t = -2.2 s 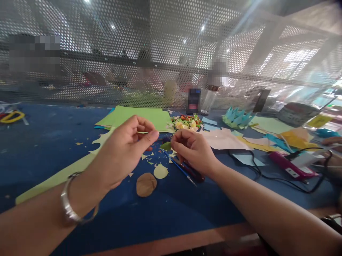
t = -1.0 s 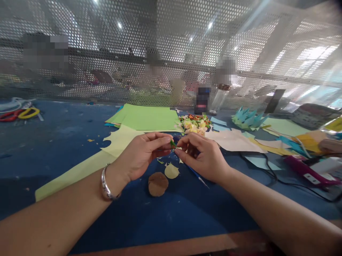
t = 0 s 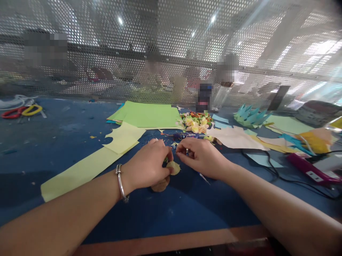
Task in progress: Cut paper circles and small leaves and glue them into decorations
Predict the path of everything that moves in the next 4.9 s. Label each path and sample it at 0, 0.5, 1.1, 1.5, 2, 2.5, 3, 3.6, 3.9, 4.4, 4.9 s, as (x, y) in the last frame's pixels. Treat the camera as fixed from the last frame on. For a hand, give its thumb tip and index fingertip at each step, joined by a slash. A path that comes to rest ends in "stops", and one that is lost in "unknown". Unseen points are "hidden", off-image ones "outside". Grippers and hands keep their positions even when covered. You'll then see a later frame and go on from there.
pale yellow paper circle: (173, 168) (168, 146) (174, 148) (176, 145) (176, 145) (176, 144) (179, 145) (177, 142) (178, 145) (176, 147) (177, 150)
left hand: (173, 169)/(170, 163) (175, 148)/(172, 143) (179, 143)/(179, 150) (183, 151)/(181, 150) (180, 149)/(179, 152) (178, 148)/(178, 149) (181, 147)/(179, 149) (181, 146)/(177, 142) (180, 149)/(181, 138) (173, 153)/(174, 142) (180, 152)/(181, 147)
right hand: (181, 155)/(179, 157) (181, 151)/(179, 150) (183, 149)/(183, 152) (184, 147)/(185, 150) (183, 147)/(184, 150) (183, 148)/(183, 148) (184, 151)/(185, 152) (189, 145)/(188, 146) (186, 150)/(187, 152) (185, 152)/(186, 153) (184, 155)/(186, 156)

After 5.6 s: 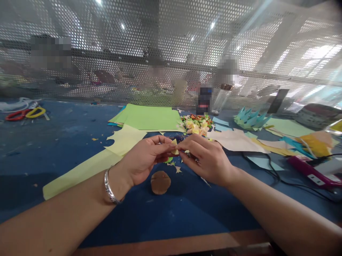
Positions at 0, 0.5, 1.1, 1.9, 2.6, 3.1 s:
left hand: (178, 145)/(171, 147) (186, 149)/(183, 142) (186, 154)/(180, 145) (187, 152)/(182, 148) (187, 151)/(182, 152) (190, 155)/(184, 155)
right hand: (183, 152)/(176, 152) (185, 150)/(186, 150) (183, 148)/(183, 145) (184, 147)/(185, 149) (185, 149)/(183, 149) (184, 150)/(186, 151)

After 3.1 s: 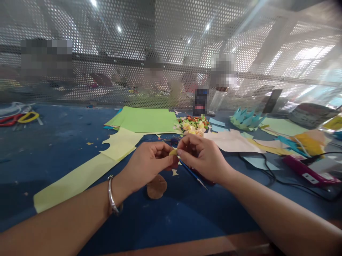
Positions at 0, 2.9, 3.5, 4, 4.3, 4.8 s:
small green folded paper leaf: (165, 163) (165, 163) (166, 160) (169, 149) stops
pale yellow paper circle: (173, 152) (175, 150) (180, 146) (176, 147) (174, 143) (172, 144)
right hand: (179, 153)/(181, 154) (178, 151)/(182, 154) (184, 147)/(186, 149) (180, 149)/(183, 151) (179, 149)/(181, 151) (178, 147)/(178, 147)

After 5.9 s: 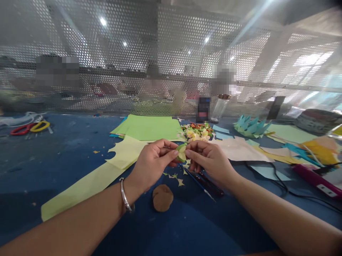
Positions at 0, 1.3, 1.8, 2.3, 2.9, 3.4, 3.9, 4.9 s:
small green folded paper leaf: (181, 151) (183, 153) (182, 152) (182, 153) (178, 156) (178, 158) (178, 157) (172, 145)
pale yellow paper circle: (182, 156) (185, 160) (184, 159) (182, 160) (178, 161) hidden hidden (171, 151)
left hand: (183, 151)/(179, 150) (188, 157)/(182, 157) (188, 155)/(179, 156) (187, 153)/(180, 147) (182, 160)/(171, 149) (179, 160)/(172, 149) (178, 158)/(174, 155) (174, 148)/(171, 144)
right hand: (184, 152)/(187, 154) (186, 157)/(190, 158) (186, 154)/(187, 155) (185, 156)/(187, 160) (185, 160)/(185, 162) (185, 163)/(183, 163) (184, 160)/(184, 163) (191, 150)/(193, 154)

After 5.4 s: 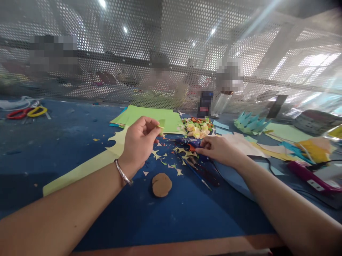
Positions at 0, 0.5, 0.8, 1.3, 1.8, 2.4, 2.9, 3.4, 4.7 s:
small green folded paper leaf: (162, 124) (157, 120) (157, 122) (163, 123) (164, 125) (169, 127) (168, 127) (167, 126) (166, 129)
blue hot glue gun: (190, 143) (191, 140) (205, 123) (220, 118) (204, 125) (200, 129) (200, 128) (200, 128) (192, 140)
left hand: (162, 129)/(159, 127) (158, 125)/(154, 123) (158, 125)/(154, 124) (162, 130)/(159, 127) (163, 130)/(160, 129) (166, 134)/(163, 132) (166, 133)/(164, 131) stops
right hand: (196, 150)/(203, 151) (198, 145)/(202, 147) (208, 129)/(210, 132) (212, 127)/(216, 133) (198, 140)/(208, 153) (195, 143)/(203, 157) (196, 141)/(205, 157) (196, 141)/(206, 157) (191, 145)/(198, 155)

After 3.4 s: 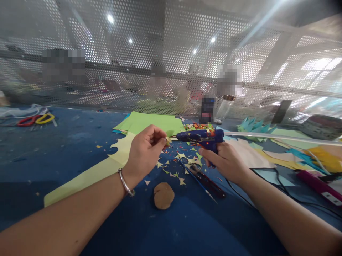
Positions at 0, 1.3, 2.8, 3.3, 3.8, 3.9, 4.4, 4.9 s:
small green folded paper leaf: (169, 134) (169, 137) (182, 156) (182, 157) (182, 156) (182, 156) stops
blue hot glue gun: (204, 137) (195, 148) (185, 151) stops
left hand: (168, 140)/(165, 138) (170, 141)/(167, 137) (185, 161)/(183, 156) (182, 158)/(179, 159) (185, 161)/(180, 165) (186, 161)/(181, 165) (187, 160)/(182, 164) (190, 163)/(184, 168)
right hand: (200, 149)/(210, 166) (194, 152)/(202, 163) (190, 159)/(189, 162) (188, 159)/(187, 161) (189, 158)/(188, 160) (189, 158)/(188, 160) (189, 157)/(190, 160) (189, 159)/(191, 163)

